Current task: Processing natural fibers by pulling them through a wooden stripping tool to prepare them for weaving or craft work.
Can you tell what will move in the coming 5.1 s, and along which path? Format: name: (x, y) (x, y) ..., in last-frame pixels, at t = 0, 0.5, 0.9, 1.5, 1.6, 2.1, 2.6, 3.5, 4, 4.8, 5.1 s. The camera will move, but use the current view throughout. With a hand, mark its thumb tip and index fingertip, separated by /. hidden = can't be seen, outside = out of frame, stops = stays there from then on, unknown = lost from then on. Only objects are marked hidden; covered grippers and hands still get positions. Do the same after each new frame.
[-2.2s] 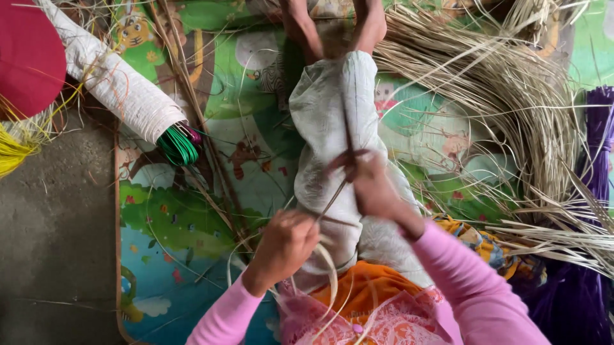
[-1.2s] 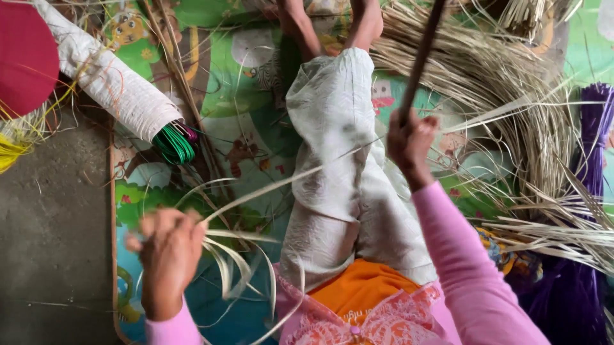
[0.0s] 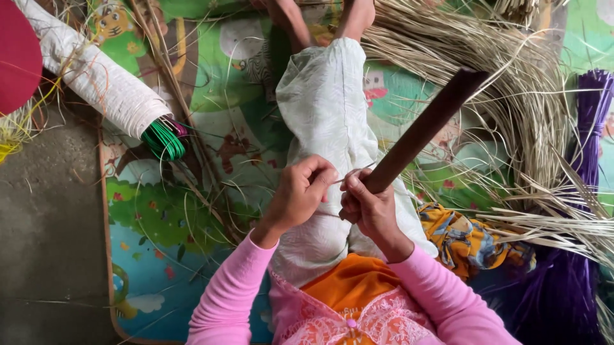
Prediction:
dark flat wooden stripping tool: (422, 132) (419, 131) (410, 126) (411, 121) (415, 123) (447, 118) (392, 122) (477, 65) (331, 114) (461, 55) (297, 174)
small bunch of pale fiber strips: (340, 181) (343, 176) (344, 180) (347, 178) (346, 178) (350, 173) (348, 185) (373, 184) (334, 194) (332, 206) (309, 210)
left hand: (337, 173)/(338, 181) (340, 180)/(342, 188) (342, 181)/(339, 189) (345, 184)/(338, 185) (343, 182)/(336, 185) (343, 181)/(342, 184) (345, 185)/(344, 190) (315, 241)/(315, 246) (334, 197)/(333, 198) (304, 229)/(302, 238) (310, 195)/(309, 199)
right hand: (353, 176)/(349, 183) (356, 177)/(351, 175) (357, 171)/(351, 171) (354, 175)/(351, 174) (355, 176)/(351, 172) (375, 155)/(368, 162) (354, 168)/(352, 177) (452, 99)/(443, 122) (334, 178)/(340, 193) (435, 104)/(435, 119) (317, 195)/(320, 196)

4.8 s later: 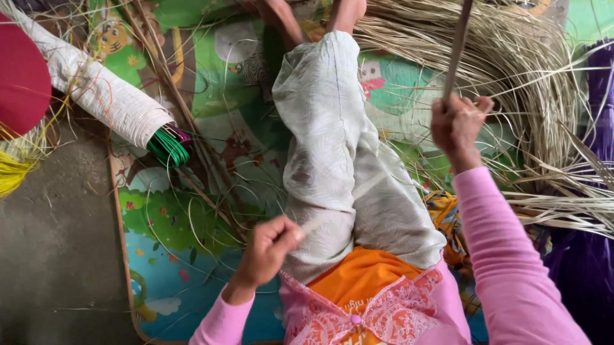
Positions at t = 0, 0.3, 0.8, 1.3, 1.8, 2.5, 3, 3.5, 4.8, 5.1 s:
dark flat wooden stripping tool: (459, 48) (294, 181) (405, 78) (481, 42) (346, 125) (455, 40) (313, 102) (307, 105) (353, 68) (295, 103)
small bunch of pale fiber strips: (331, 211) (310, 215) (323, 235) (304, 212) (334, 200) (222, 231) (323, 201) (329, 211) (277, 178) (305, 184)
left hand: (303, 235)/(302, 244) (310, 200)/(309, 204) (318, 219)/(319, 227) (297, 226)/(298, 234) (335, 207)/(328, 216) (239, 269)/(235, 278) (323, 194)/(321, 186) (329, 223)/(321, 208) (234, 204)/(236, 200) (320, 232)/(305, 193)
right hand: (435, 99)/(436, 115) (314, 201)/(318, 201) (377, 110)/(383, 123) (438, 93)/(425, 95) (332, 175)/(333, 184) (422, 102)/(420, 110) (317, 159)/(319, 166) (318, 157)/(331, 167) (345, 131)/(354, 140) (309, 156)/(322, 162)

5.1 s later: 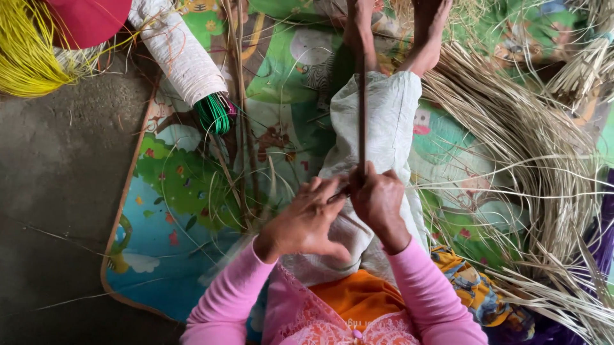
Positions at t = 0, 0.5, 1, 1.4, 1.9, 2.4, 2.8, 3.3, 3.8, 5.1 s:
dark flat wooden stripping tool: (362, 120) (372, 124) (380, 123) (373, 127) (400, 131) (538, 135) (426, 149) (453, 137) (542, 140) (582, 176)
small bunch of pale fiber strips: (343, 194) (353, 200) (359, 195) (355, 196) (369, 200) (407, 216) (385, 209) (391, 211) (360, 204) (397, 223)
left hand: (346, 242)/(343, 201) (349, 197)/(344, 203) (350, 197)/(352, 201) (356, 201)/(353, 204) (362, 204)/(363, 208) (341, 244)/(326, 252) (371, 214)/(365, 215) (377, 226)/(364, 234) (340, 216)/(342, 221) (310, 247)/(310, 251)
right hand: (354, 171)/(363, 180) (361, 176)/(371, 190) (367, 174)/(375, 189) (361, 177)/(371, 190) (377, 170)/(382, 187) (500, 163)/(486, 178) (405, 191)/(401, 209) (419, 176)/(420, 184) (496, 171)/(488, 180) (576, 167)/(578, 169)

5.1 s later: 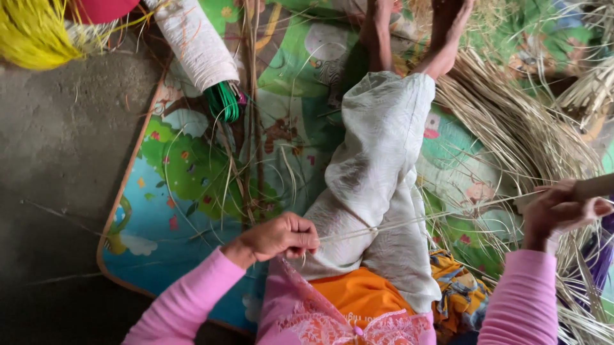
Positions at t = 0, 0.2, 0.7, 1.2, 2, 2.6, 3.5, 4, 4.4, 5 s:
dark flat wooden stripping tool: (587, 189) (559, 175) (458, 147) (530, 151) (427, 142) (543, 154) (461, 131) (556, 165) (578, 173) (546, 237)
small bunch of pale fiber strips: (403, 223) (374, 205) (399, 217) (375, 222) (382, 206) (411, 215) (397, 240) (337, 206) (291, 182) (407, 212)
left hand: (316, 242)/(315, 247) (347, 217)/(341, 226) (389, 231)/(380, 239) (313, 246)/(292, 258) (378, 208)/(374, 216) (321, 249)/(303, 260) (386, 266)/(367, 278) (214, 225)/(228, 243) (249, 159)/(238, 145) (398, 218)/(396, 233)
right hand: (582, 180)/(584, 182) (525, 170)/(528, 175) (414, 186)/(406, 195) (497, 164)/(484, 170) (393, 181)/(394, 196) (526, 161)/(512, 173) (421, 164)/(416, 168) (511, 186)/(497, 195) (503, 191)/(517, 182) (443, 196)/(421, 199)

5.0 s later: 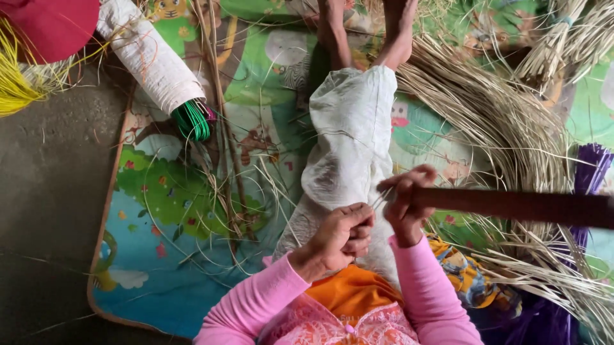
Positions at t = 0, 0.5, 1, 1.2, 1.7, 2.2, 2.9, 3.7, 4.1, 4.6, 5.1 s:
dark flat wooden stripping tool: (508, 204) (558, 170) (438, 119) (386, 126) (383, 131) (508, 123) (472, 137) (405, 142) (404, 144) (372, 168) (408, 72)
small bunch of pale fiber strips: (379, 200) (318, 179) (344, 170) (349, 180) (353, 210) (324, 200) (76, 226) hidden hidden (302, 172) (313, 146)
left hand: (371, 207)/(371, 223) (183, 196)/(178, 193) (346, 206)/(349, 210) (347, 210)/(347, 216) (348, 219)/(343, 223) (258, 220)/(253, 232) (133, 288)/(119, 274) (262, 196)/(257, 193) (274, 169)/(270, 169) (290, 196)/(298, 170) (273, 147)/(284, 154)
right hand: (410, 180)/(391, 186) (528, 160)/(522, 159) (383, 177)/(373, 193) (361, 189)/(358, 203) (356, 196)/(351, 212) (458, 161)/(450, 167) (424, 175)/(425, 173) (372, 183)/(371, 193) (379, 182)/(378, 194) (358, 184)/(351, 176) (381, 137)/(358, 155)

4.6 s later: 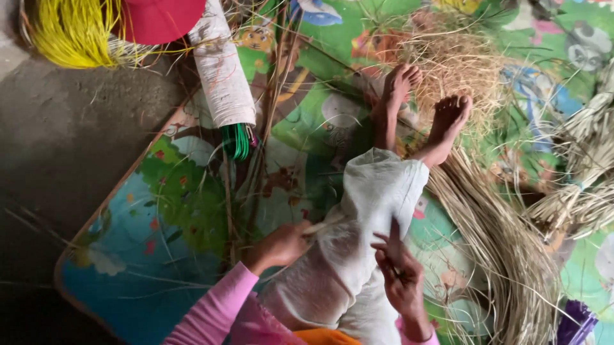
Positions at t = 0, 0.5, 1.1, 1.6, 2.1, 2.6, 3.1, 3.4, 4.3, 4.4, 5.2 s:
dark flat wooden stripping tool: (394, 247) (455, 179) (431, 174) (422, 192) (418, 207) (457, 233) (502, 263) (525, 278) (462, 239) (460, 237) (438, 237)
small bunch of pale fiber strips: (321, 225) (355, 209) (360, 219) (353, 207) (363, 242) (435, 279) (436, 238) (426, 239) (396, 261) (397, 258) (385, 260)
left hand: (303, 244)/(318, 222) (325, 198)/(331, 207) (342, 200)/(337, 213) (371, 235)/(366, 238) (383, 277)/(380, 282) (296, 261)/(306, 265) (369, 242)/(367, 245) (396, 245)/(389, 247) (390, 266)/(380, 267) (385, 265)/(380, 264) (375, 262)/(371, 262)
right hand: (377, 257)/(372, 247) (415, 224)/(387, 231) (393, 225)/(380, 231) (378, 234)/(370, 246) (373, 249)/(370, 262) (598, 247)/(595, 244) (610, 338)/(593, 323) (485, 278)/(454, 277) (404, 262)/(392, 274) (399, 259)/(391, 275) (394, 250)/(391, 265)

